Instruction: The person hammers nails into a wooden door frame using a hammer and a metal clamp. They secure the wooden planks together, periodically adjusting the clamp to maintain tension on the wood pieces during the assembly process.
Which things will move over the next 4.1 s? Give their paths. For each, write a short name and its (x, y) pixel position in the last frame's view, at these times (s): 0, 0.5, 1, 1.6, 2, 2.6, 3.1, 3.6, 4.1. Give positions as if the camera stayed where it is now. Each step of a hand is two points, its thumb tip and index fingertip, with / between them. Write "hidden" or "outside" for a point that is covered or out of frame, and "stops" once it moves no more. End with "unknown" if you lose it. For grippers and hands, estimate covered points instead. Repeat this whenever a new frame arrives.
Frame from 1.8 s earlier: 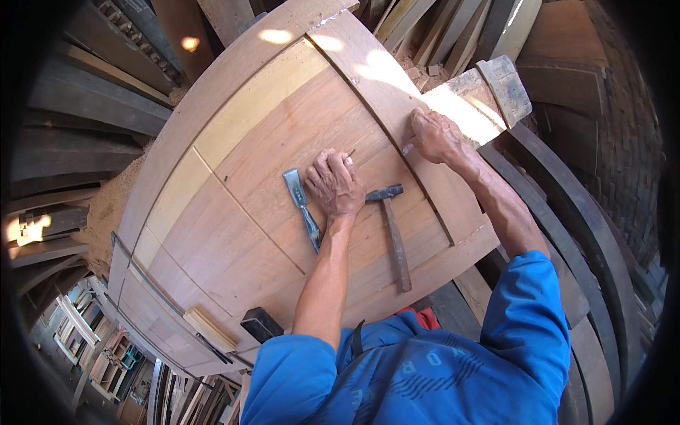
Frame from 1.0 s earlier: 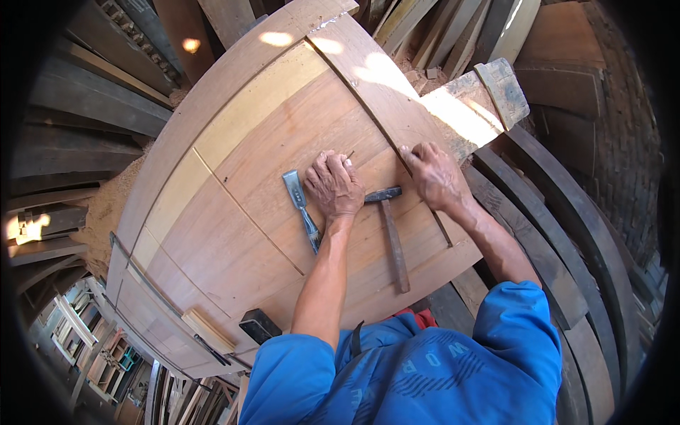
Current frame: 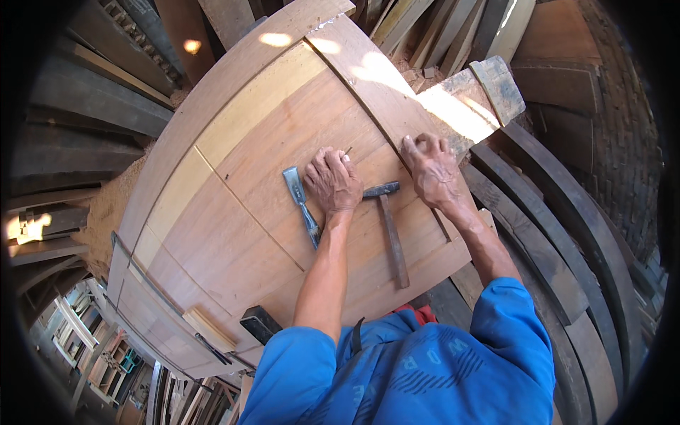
wooden-handled hammer: (389, 225) (392, 222) (373, 184) (312, 118) (280, 74) (264, 76) (259, 73) (273, 66) (270, 75)
large metal nail: (347, 152) hidden hidden (261, 68) (268, 67) stops
left hand: (345, 160)/(336, 154) (347, 153)/(339, 148) (302, 189)/(298, 187) (256, 71)/(255, 68) (260, 72)/(261, 68) stops
right hand: (421, 164)/(406, 141) (391, 249)/(401, 230) (371, 193)/(378, 187) (341, 158)/(351, 114) (323, 113)/(327, 71) (311, 100)/(296, 67) (306, 102)/(296, 66) (312, 107)/(306, 70) (313, 100)/(305, 67)

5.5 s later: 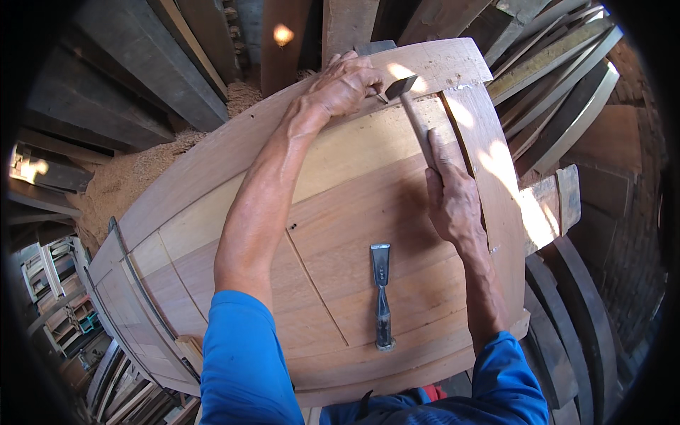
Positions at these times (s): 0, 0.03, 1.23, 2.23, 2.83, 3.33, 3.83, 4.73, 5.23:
wooden-handled hammer: (422, 132) (426, 129) (425, 137) (453, 190) (440, 143) (448, 136) (443, 147) (461, 222) (280, 246)
large metal nail: (380, 98) (380, 98) (382, 97) (380, 101) (381, 99) (383, 97) (379, 98) (263, 164) (204, 184)
left hand: (375, 91)/(377, 88) (374, 90)/(377, 88) (375, 87)/(377, 90) (370, 96)/(371, 93) (373, 93)/(375, 92) (377, 90)/(379, 89) (369, 92)/(373, 90) (255, 166)/(257, 166) (197, 180)/(198, 177)
right hand: (435, 174)/(438, 131) (437, 174)/(442, 130) (437, 180)/(438, 143) (443, 223)/(465, 186) (436, 190)/(455, 141) (438, 178)/(452, 135) (440, 198)/(458, 149) (452, 236)/(446, 241) (294, 284)/(292, 240)

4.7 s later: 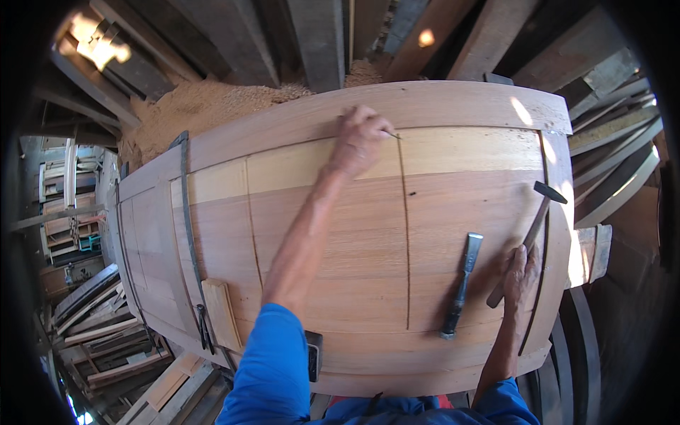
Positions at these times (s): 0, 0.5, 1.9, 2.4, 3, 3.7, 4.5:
wooden-handled hammer: (532, 234) (404, 202) (341, 161) (346, 162) (353, 164) (341, 163) (370, 235)
large metal nail: (392, 134) (315, 132) (327, 132) (324, 132) (324, 133) (321, 132) (275, 157)
left hand: (384, 133)/(386, 133) (310, 127)/(311, 124) (321, 127)/(320, 126) (322, 129)/(319, 127) (320, 130)/(318, 128) (316, 128)/(314, 125) (267, 157)/(266, 155)
right hand: (524, 243)/(516, 248) (409, 242)/(424, 199) (355, 197)/(347, 160) (363, 201)/(367, 169) (358, 202)/(361, 169) (359, 199)/(355, 161) (326, 144)/(348, 125)

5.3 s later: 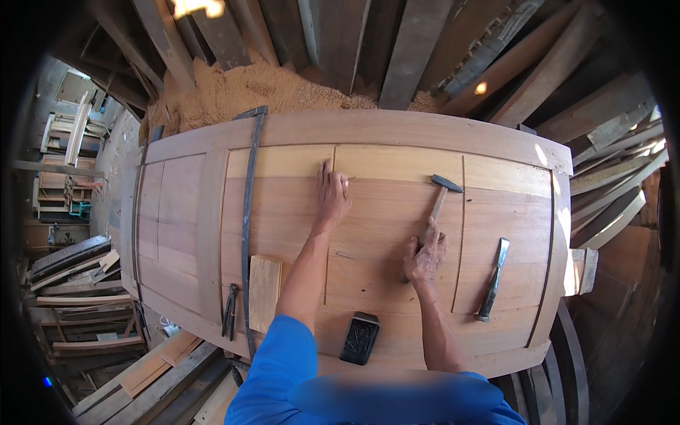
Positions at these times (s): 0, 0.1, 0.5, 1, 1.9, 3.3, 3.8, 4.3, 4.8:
large metal nail: (350, 178) (353, 190) (356, 188) (358, 189) (257, 208) hidden hidden (301, 319) (303, 336)
left hand: (344, 182)/(342, 177) (346, 191)/(343, 183) (351, 189)/(344, 183) (355, 190)/(349, 184) (262, 208)/(257, 202) (260, 259)/(258, 255) (247, 259)/(244, 257) (306, 317)/(305, 313) (299, 345)/(284, 334)
right hand: (416, 241)/(433, 218) (414, 239)/(431, 216) (416, 239)/(430, 219) (420, 238)/(433, 219) (433, 234)/(445, 218) (274, 228)/(283, 229) (356, 240)/(365, 250) (335, 312)/(344, 310) (324, 343)/(333, 339)

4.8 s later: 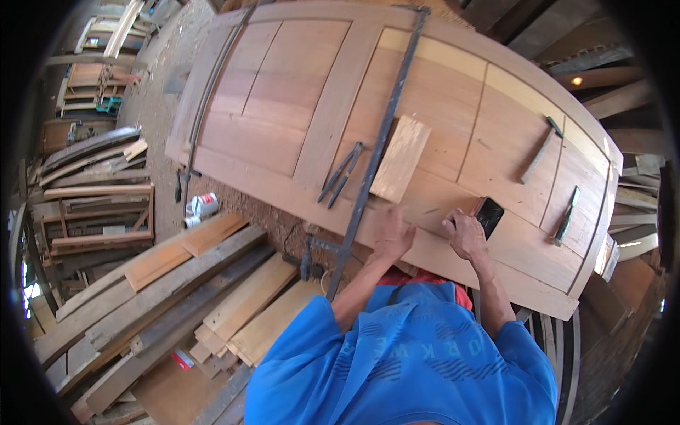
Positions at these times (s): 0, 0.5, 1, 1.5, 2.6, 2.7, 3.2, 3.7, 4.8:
long metal bar clamp: (373, 170) (373, 170) (373, 170) (373, 170) (389, 166) (393, 166) (392, 165) (394, 156) (396, 169)
left hand: (410, 224)/(402, 207) (325, 258)/(316, 255) (326, 257)/(316, 257) (329, 263)/(322, 261) (324, 265)/(319, 263) (324, 259)/(316, 258) (326, 263)/(320, 261) (325, 266)/(321, 265) (326, 260)/(320, 253)
right hand: (446, 222)/(451, 222) (389, 223)/(395, 222) (396, 228)/(403, 228) (402, 215)/(409, 214) (395, 240)/(402, 239) (397, 238)/(405, 237) (387, 239)/(394, 237) (383, 236)/(390, 235) (384, 230)/(391, 228)

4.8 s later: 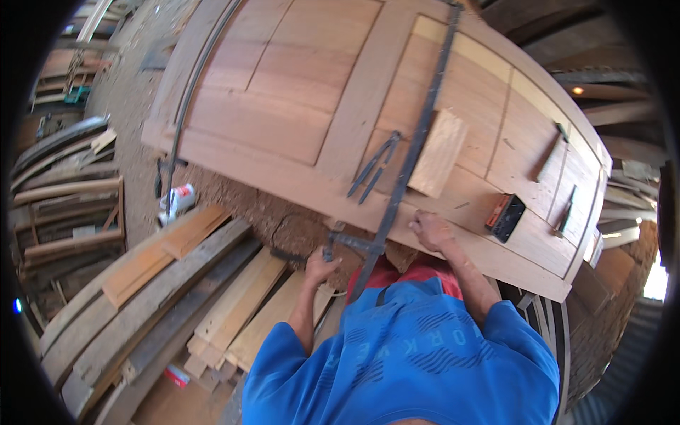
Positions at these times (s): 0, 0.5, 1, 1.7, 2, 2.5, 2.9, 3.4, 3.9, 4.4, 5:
long metal bar clamp: (411, 161) (411, 171) (419, 154) (421, 166) (398, 169) (228, 235) (210, 302) (267, 304) (245, 308) (161, 331) (173, 356)
left hand: (340, 261)/(332, 254) (347, 259)/(339, 254) (363, 288)/(362, 285) (392, 322)/(391, 313) (356, 342)/(362, 328) (296, 372)/(292, 358) (293, 401)/(290, 391) (220, 385)/(234, 373) (191, 350)/(187, 350) (165, 341)/(172, 342) (181, 366)/(187, 363)
right hand: (409, 226)/(415, 224) (400, 211)/(410, 211) (403, 186)/(410, 196) (433, 114)/(424, 127) (401, 116)/(395, 131) (189, 231)/(202, 237) (210, 293)/(214, 293) (270, 282)/(273, 285) (247, 285)/(249, 289) (218, 256)/(221, 257) (241, 209)/(246, 210)

